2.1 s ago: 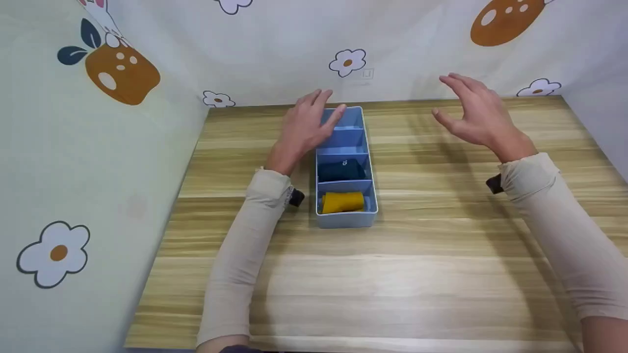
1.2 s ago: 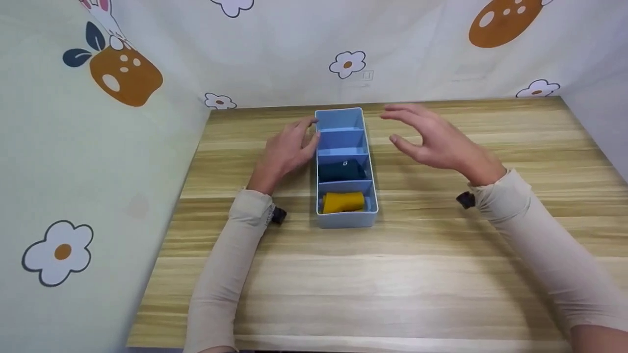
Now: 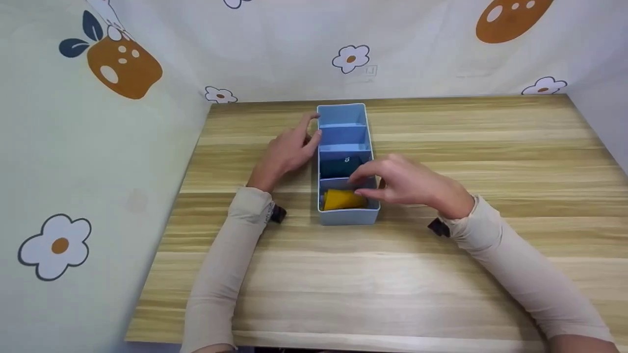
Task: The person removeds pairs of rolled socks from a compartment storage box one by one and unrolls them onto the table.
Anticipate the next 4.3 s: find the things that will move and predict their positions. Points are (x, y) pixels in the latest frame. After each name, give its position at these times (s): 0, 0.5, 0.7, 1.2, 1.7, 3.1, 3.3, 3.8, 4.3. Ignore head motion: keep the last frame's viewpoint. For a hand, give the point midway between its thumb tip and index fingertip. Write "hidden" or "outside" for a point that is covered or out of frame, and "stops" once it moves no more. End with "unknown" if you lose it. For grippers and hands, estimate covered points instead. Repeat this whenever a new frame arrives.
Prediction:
pair of yellow socks with striped cuffs: (343, 199) (342, 199) (342, 199) (342, 199) (341, 199) (344, 181) (346, 179) (355, 173) (377, 165)
right hand: (349, 194) (343, 203) (343, 204) (342, 204) (340, 203) (344, 183) (344, 180) (355, 177) (378, 167)

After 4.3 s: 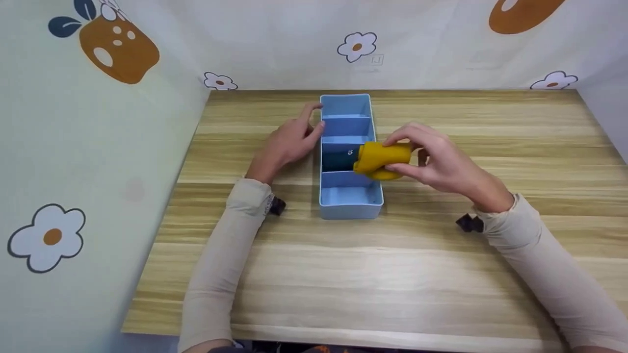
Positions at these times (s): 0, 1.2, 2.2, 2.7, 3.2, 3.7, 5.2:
pair of yellow socks with striped cuffs: (382, 159) (407, 173) (411, 177) (413, 178) stops
left hand: (321, 117) (322, 116) (408, 156) (412, 172) (410, 177) (408, 175) (413, 162)
right hand: (383, 161) (407, 173) (410, 176) (414, 172) (415, 171) (419, 170) (422, 162)

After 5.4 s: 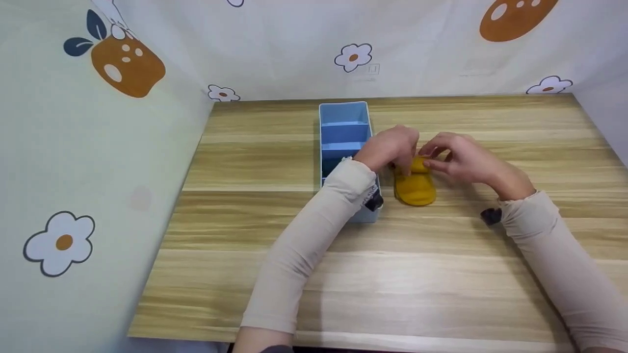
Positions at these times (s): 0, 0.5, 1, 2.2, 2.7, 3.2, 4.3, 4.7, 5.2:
pair of yellow socks with striped cuffs: (415, 182) (415, 178) (414, 174) (412, 169) (412, 168) stops
left hand: (402, 171) (401, 159) (398, 152) (399, 138) (399, 134) (399, 133) (401, 130) (395, 132) (391, 133)
right hand: (419, 164) (417, 160) (417, 152) (416, 141) (417, 141) (417, 135) (419, 130) (418, 125) (413, 122)

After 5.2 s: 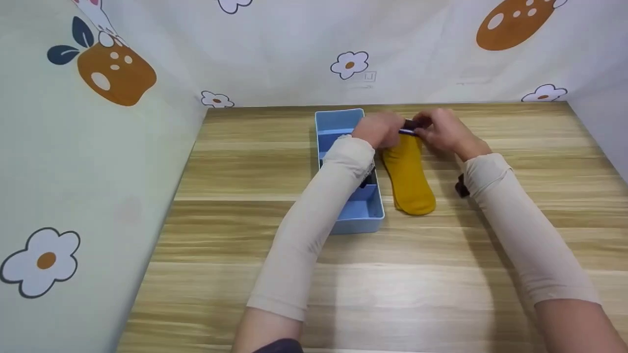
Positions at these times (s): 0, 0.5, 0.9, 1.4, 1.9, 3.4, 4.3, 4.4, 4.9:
left hand: (388, 141) (388, 144) (388, 147) (401, 138) (384, 152) (391, 185) (390, 181) (391, 180) (407, 179)
right hand: (410, 130) (408, 132) (417, 127) (413, 132) (416, 136) (413, 151) (411, 144) (412, 144) (414, 140)

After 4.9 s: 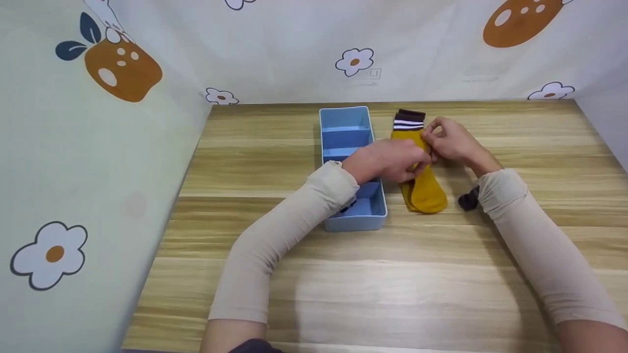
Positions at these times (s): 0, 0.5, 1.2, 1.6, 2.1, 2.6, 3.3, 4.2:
pair of yellow socks with striped cuffs: (422, 174) (424, 173) (430, 168) stops
left hand: (411, 177) (407, 186) (412, 185) (412, 182) (410, 183) (407, 183) (402, 185) (401, 185)
right hand: (419, 137) (418, 145) (426, 144) (430, 144) (433, 145) (436, 139) (436, 151) (426, 157)

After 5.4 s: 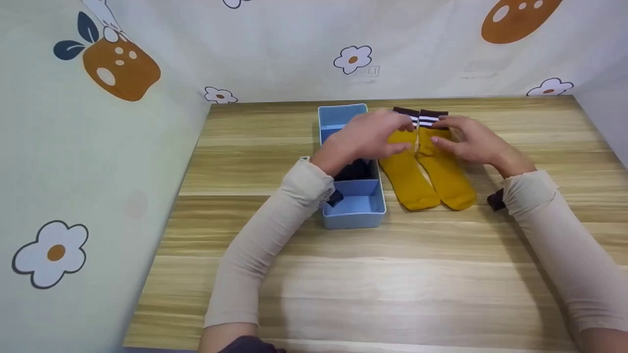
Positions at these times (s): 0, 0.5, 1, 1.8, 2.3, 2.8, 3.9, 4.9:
rolled pair of dark green socks: (352, 171) (352, 171) (352, 171) (352, 171) (341, 180) (337, 181) (338, 176) (344, 162)
left hand: (408, 144) (370, 134) (340, 142) (328, 146) (325, 146) (324, 145) (321, 141) (321, 141)
right hand: (427, 138) (410, 129) (377, 150) (355, 170) (353, 174) (351, 176) (348, 178) (356, 162)

